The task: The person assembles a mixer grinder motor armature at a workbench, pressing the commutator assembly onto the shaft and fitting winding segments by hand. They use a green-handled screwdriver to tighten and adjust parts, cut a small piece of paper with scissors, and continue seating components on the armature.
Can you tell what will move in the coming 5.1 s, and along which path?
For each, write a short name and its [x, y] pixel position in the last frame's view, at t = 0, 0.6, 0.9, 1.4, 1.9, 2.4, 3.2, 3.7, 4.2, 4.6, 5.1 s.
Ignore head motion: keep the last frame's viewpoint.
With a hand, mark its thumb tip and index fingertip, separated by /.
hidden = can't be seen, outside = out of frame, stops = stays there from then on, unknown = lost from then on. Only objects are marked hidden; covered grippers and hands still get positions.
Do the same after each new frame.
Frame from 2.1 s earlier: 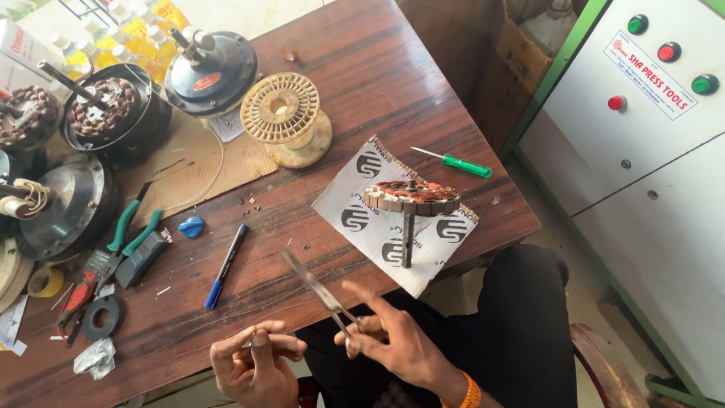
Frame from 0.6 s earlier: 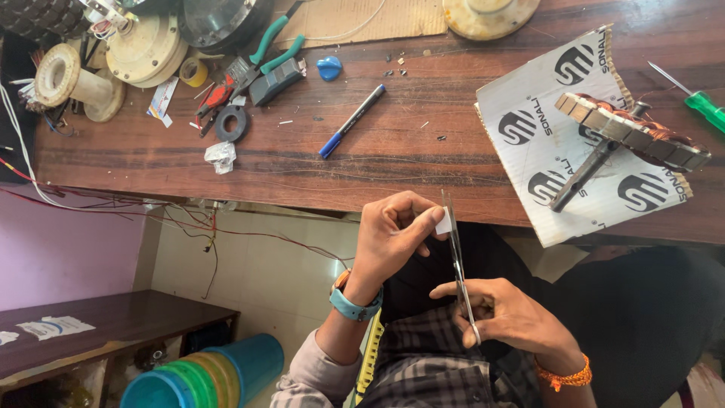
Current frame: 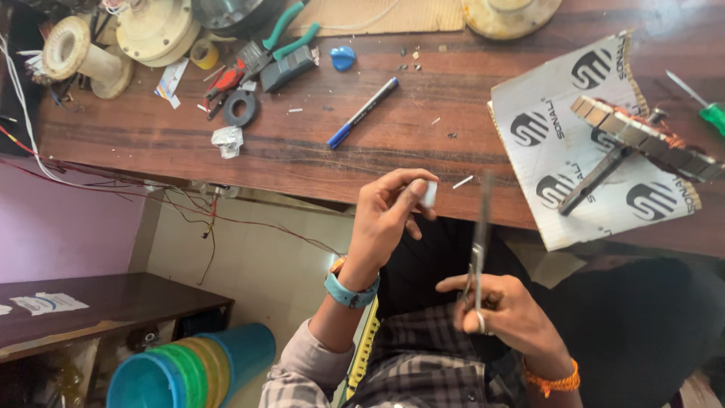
steel scissors: [478, 256] [573, 260] [618, 274] [566, 269] [607, 285] [460, 270] [455, 271] [462, 262] [463, 265] [452, 280] [452, 283]
small white paper piece: [429, 194] [481, 232] [506, 251] [487, 241] [468, 230] [447, 219] [437, 217] [431, 202] [424, 199] [439, 226] [428, 229]
left hand: [426, 186]/[437, 177] [479, 279]/[526, 245] [501, 265]/[504, 245] [496, 266]/[494, 259] [499, 248]/[507, 238] [442, 209]/[444, 200] [433, 205]/[435, 201] [420, 193]/[423, 191] [416, 202]/[425, 187] [426, 221]/[430, 216] [420, 225]/[422, 222]
right hand: [461, 322]/[443, 290] [497, 272]/[505, 254] [518, 265]/[525, 253] [499, 256]/[505, 239] [511, 255]/[526, 242] [445, 335]/[431, 287] [455, 339]/[439, 309] [453, 326]/[444, 305] [449, 337]/[435, 290] [451, 348]/[428, 305] [449, 342]/[440, 322]

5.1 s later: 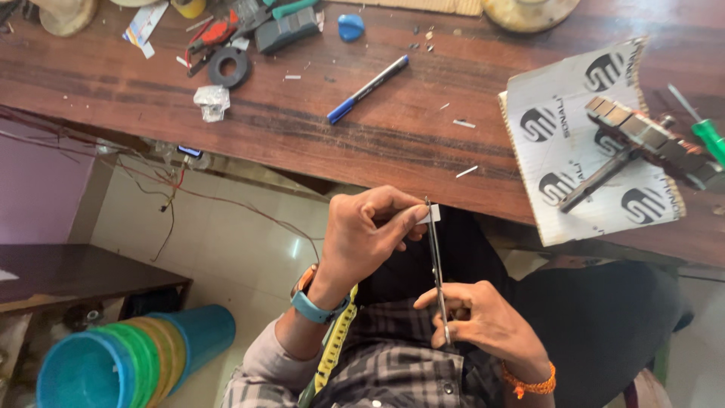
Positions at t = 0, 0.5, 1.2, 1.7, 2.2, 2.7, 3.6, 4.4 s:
steel scissors: [437, 272] [463, 223] [443, 138] [437, 139] [437, 139] [437, 139] [437, 139] [446, 138]
small white paper piece: [428, 214] [401, 178] [425, 201] [460, 216] [462, 225] [463, 235] [471, 208] [376, 176]
left hand: [421, 209]/[422, 206] [392, 176]/[400, 175] [414, 203]/[417, 195] [444, 216]/[446, 210] [458, 225]/[458, 221] [453, 236]/[450, 232] [466, 210]/[473, 201] [382, 180]/[385, 154]
right hand: [432, 329]/[422, 309] [452, 281]/[452, 238] [459, 179]/[461, 173] [475, 224]/[482, 211] [495, 239]/[503, 232] [472, 238]/[475, 224] [503, 225]/[487, 212] [441, 196]/[455, 177]

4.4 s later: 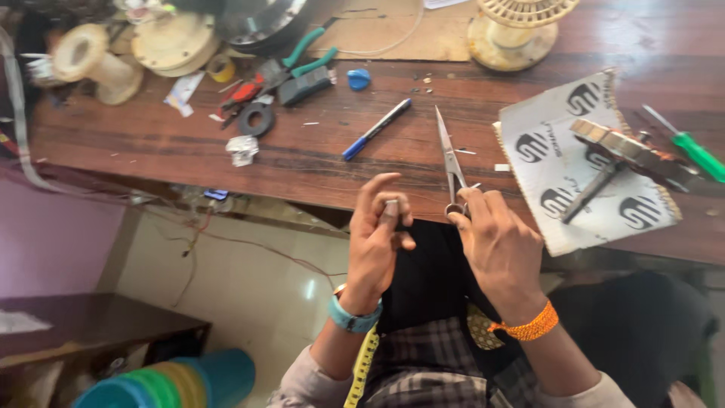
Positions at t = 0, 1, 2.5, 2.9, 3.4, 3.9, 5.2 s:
steel scissors: [452, 165] [462, 274] [448, 167] stops
small white paper piece: [392, 203] [443, 237] [428, 209] [469, 227] [489, 266] [495, 237] [586, 255]
left hand: [398, 207]/[399, 183] [438, 231]/[440, 231] [419, 209]/[422, 210] [462, 230]/[463, 234] [485, 271]/[490, 252] [495, 241]/[499, 235] [611, 162]/[648, 53]
right hand: [452, 218]/[464, 199] [475, 348]/[448, 306] [463, 204]/[451, 187] [475, 234]/[478, 223] [502, 261]/[504, 263] [504, 238]/[497, 243] [593, 253]/[593, 247]

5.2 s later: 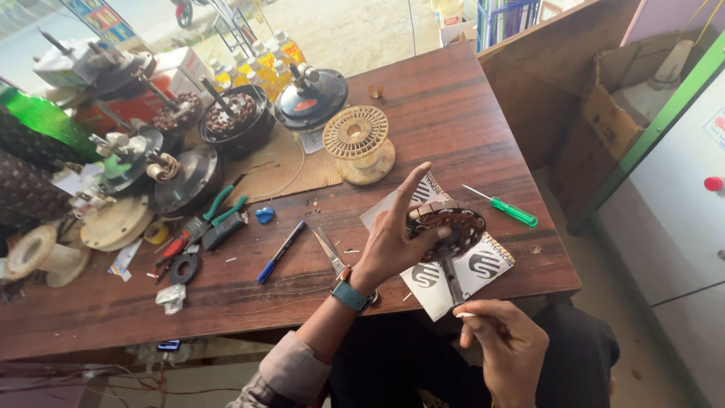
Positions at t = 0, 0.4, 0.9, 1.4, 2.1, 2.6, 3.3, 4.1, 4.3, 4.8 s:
small white paper piece: [466, 315] [519, 280] [457, 247] [445, 242] [458, 235] [466, 226] [464, 228] [456, 230] stops
copper-wound armature with shaft: [444, 230] [435, 239] [434, 239] [427, 233] [436, 237] stops
left hand: [447, 236]/[423, 164] [441, 246]/[436, 194] [446, 253]/[427, 188] [437, 244]/[434, 208] [452, 248]/[446, 212] [452, 244]/[445, 213] [458, 245]/[449, 211] [454, 245]/[448, 211] [457, 245]/[451, 211] [451, 249]/[452, 212]
right hand: [469, 312]/[469, 306] [519, 277]/[523, 278] [463, 248]/[466, 249] [449, 243]/[455, 240] [464, 231]/[471, 226] [471, 228]/[479, 221] [472, 230]/[470, 223] [468, 241]/[457, 226] [472, 240]/[456, 226] [471, 235]/[458, 226]

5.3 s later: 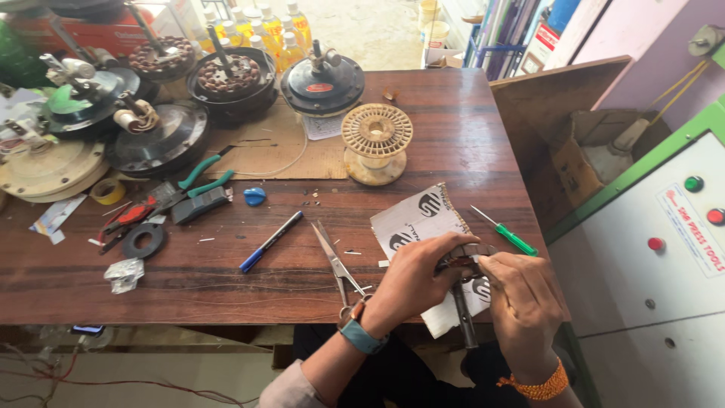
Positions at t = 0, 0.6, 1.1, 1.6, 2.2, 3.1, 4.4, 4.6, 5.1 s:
copper-wound armature with shaft: [461, 260] [443, 295] [435, 284] [431, 289] [435, 298] [439, 293] [444, 261] [443, 263] [448, 257]
left hand: [464, 272]/[477, 237] [434, 313]/[451, 280] [438, 309]/[437, 266] [431, 302]/[430, 271] [427, 311]/[432, 283] [441, 308]/[424, 261] [436, 278]/[436, 257] [436, 276]/[443, 262] [436, 266]/[447, 244]
right hand: [485, 266]/[484, 256] [451, 317]/[459, 269] [437, 296]/[440, 258] [435, 302]/[435, 261] [435, 310]/[435, 268] [443, 307]/[448, 252] [438, 274]/[460, 224] [439, 273]/[461, 224] [446, 262]/[467, 218]

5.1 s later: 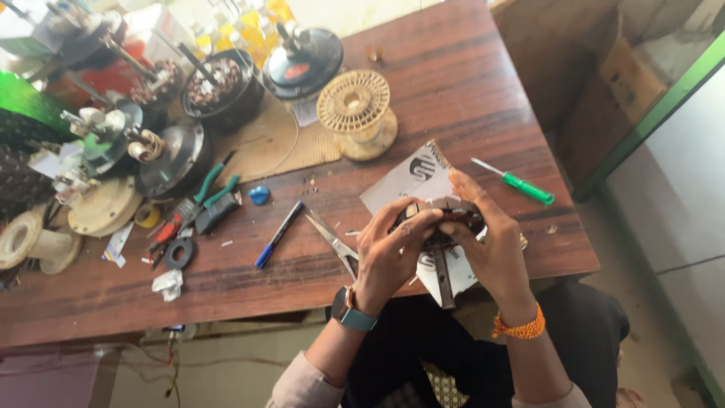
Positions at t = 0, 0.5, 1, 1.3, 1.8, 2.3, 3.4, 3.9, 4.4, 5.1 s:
copper-wound armature with shaft: [439, 222] [438, 248] [444, 253] [439, 239] [437, 235] [444, 242] [437, 237] [442, 240] [447, 256] [458, 269]
green-handled screwdriver: [515, 182] [515, 182] [603, 232] [583, 245] [507, 234] [536, 249] [510, 237] [519, 249] [537, 275] [565, 320]
left hand: [431, 233]/[432, 209] [453, 265]/[440, 230] [463, 270]/[448, 230] [454, 252]/[444, 214] [449, 250]/[443, 216] [456, 259]/[451, 222] [454, 251]/[448, 214] [460, 255]/[454, 221] [470, 274]/[450, 217] [488, 305]/[461, 236]
right hand: [438, 227]/[456, 175] [533, 200]/[537, 177] [632, 225]/[645, 209] [593, 242]/[659, 193] [496, 236]/[563, 205] [528, 244]/[597, 220] [480, 242]/[491, 219] [487, 252]/[500, 227] [507, 276]/[520, 250] [530, 311]/[559, 292]

